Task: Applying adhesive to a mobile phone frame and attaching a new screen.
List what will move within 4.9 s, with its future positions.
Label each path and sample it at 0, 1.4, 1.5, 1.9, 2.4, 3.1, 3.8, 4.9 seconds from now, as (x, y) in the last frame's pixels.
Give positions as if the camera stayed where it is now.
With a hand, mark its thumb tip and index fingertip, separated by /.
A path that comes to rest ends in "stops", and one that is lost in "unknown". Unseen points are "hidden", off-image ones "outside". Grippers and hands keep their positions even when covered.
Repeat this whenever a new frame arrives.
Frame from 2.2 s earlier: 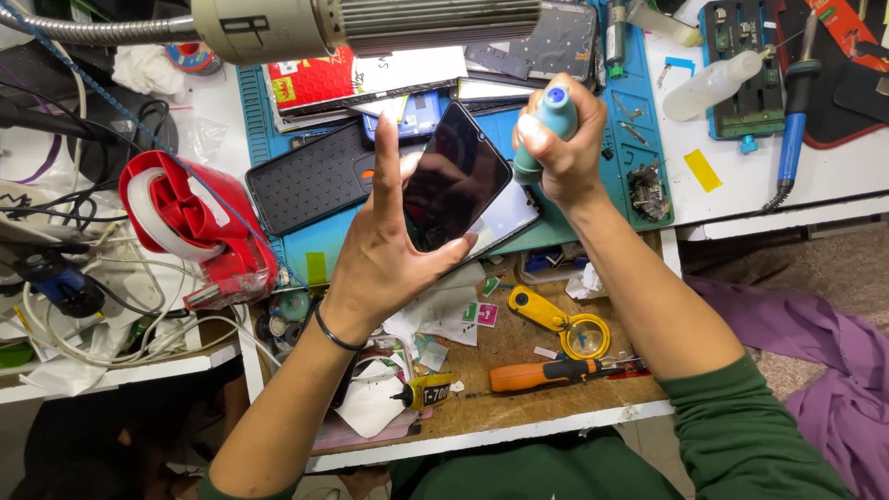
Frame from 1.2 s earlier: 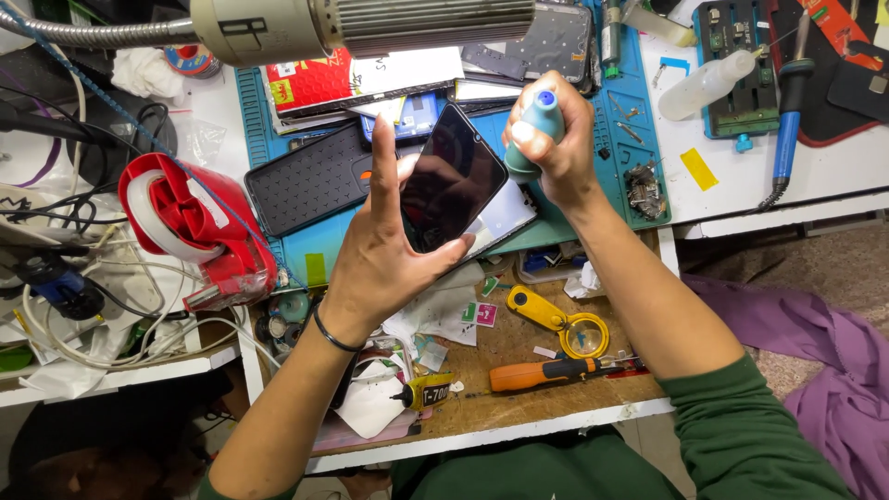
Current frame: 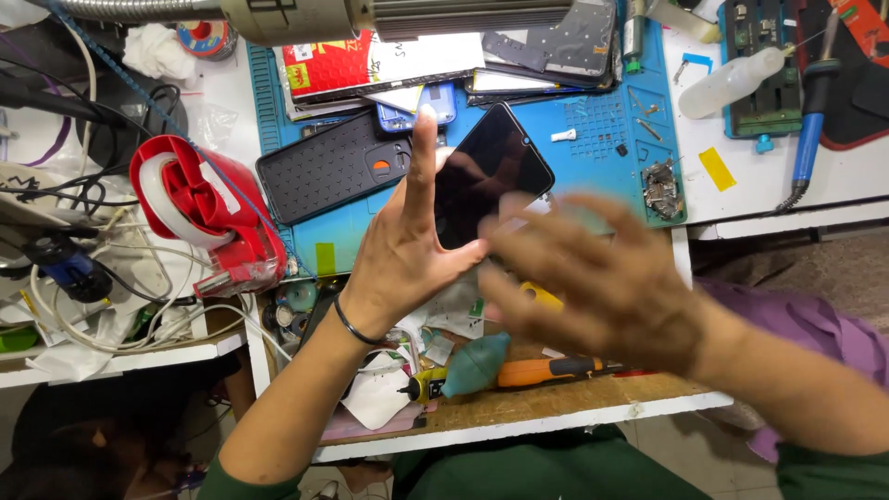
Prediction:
black phone screen panel: (489, 172) (474, 165) (473, 165) (478, 176) (473, 194) (471, 199) (480, 190) (481, 201)
left hand: (485, 244)/(420, 125) (493, 232)/(394, 119) (492, 232)/(392, 122) (493, 238)/(409, 134) (495, 244)/(408, 140) (377, 228)/(319, 174) (357, 272)/(348, 284) (350, 321)/(379, 301)
right hand: (476, 317)/(485, 284) (493, 255)/(438, 255) (493, 255)/(443, 255) (504, 273)/(459, 260) (500, 213)/(477, 178) (513, 236)/(491, 194) (508, 175)/(527, 188) (507, 225)/(511, 194)

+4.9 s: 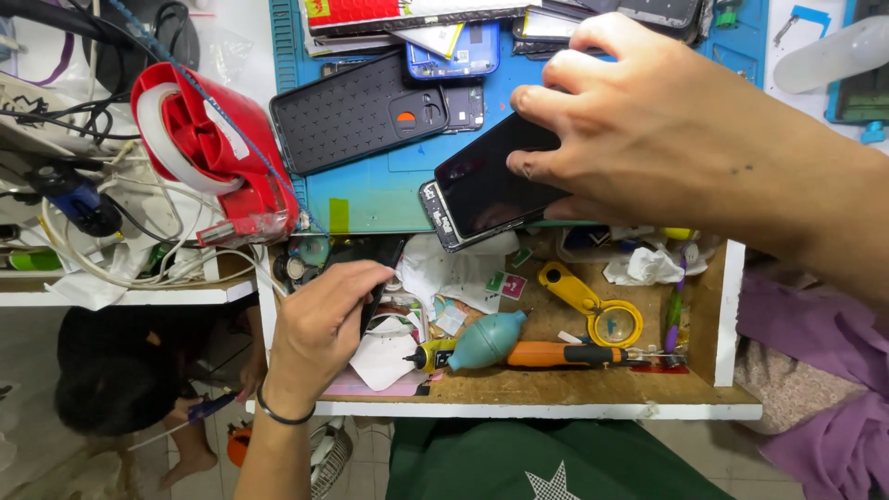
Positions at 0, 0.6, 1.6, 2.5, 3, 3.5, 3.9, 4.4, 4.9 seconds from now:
black phone screen panel: (511, 175) (509, 181) (507, 183) (505, 180) (506, 183) (495, 186) stops
left hand: (355, 289)/(388, 273) (365, 277)/(373, 257) (381, 241)/(417, 221) (384, 236)/(414, 209) (370, 243)/(398, 211) (366, 241)/(394, 211) stops
right hand: (538, 206)/(547, 169) (548, 221)/(539, 179) (541, 210)/(537, 176) (538, 212)/(543, 176) (541, 214)/(540, 179) (544, 223)/(531, 180) (540, 220)/(520, 178) stops

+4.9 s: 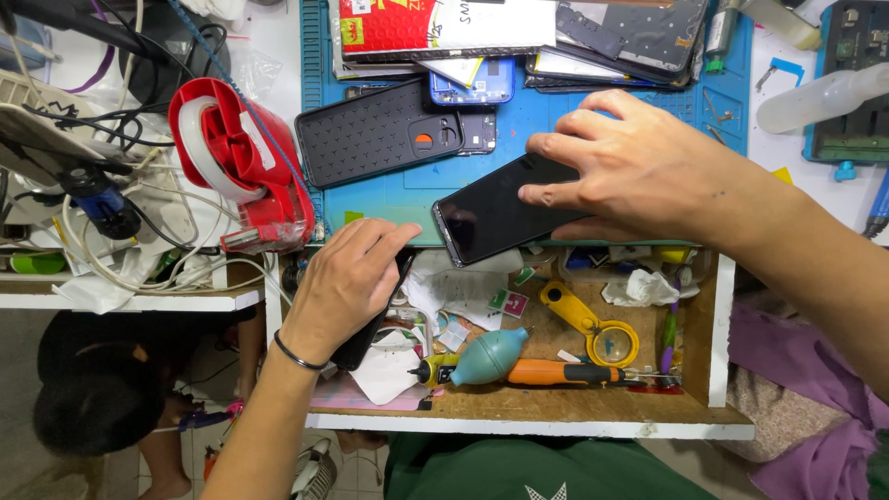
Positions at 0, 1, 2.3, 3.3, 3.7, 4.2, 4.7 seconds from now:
black phone screen panel: (510, 206) (510, 207) (508, 209) (511, 208) (533, 199) (530, 195) (526, 201)
left hand: (381, 254)/(411, 230) (388, 253)/(416, 231) (388, 254)/(418, 234) (401, 273)/(445, 223) (432, 236)/(465, 191) (480, 224)/(496, 130) (409, 215)/(433, 139)
right hand: (553, 237)/(533, 196) (556, 231)/(531, 195) (553, 232)/(531, 195) (555, 233)/(530, 197) (565, 238)/(550, 192) (533, 236)/(562, 201) (546, 245)/(552, 205)

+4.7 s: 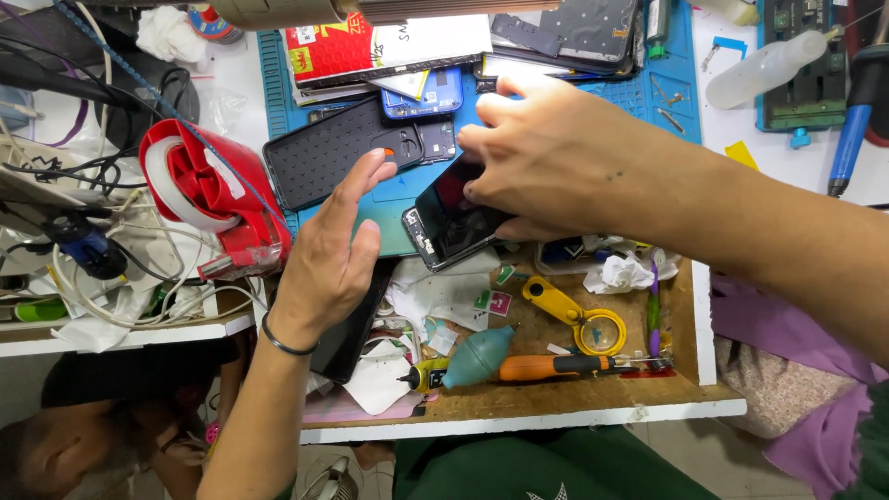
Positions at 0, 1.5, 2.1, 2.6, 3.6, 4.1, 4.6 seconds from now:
left hand: (365, 227)/(376, 154) (383, 295)/(403, 225) (380, 301)/(406, 230) (375, 303)/(396, 255) (397, 304)/(432, 240) stops
right hand: (504, 242)/(504, 203) (515, 233)/(490, 195) stops

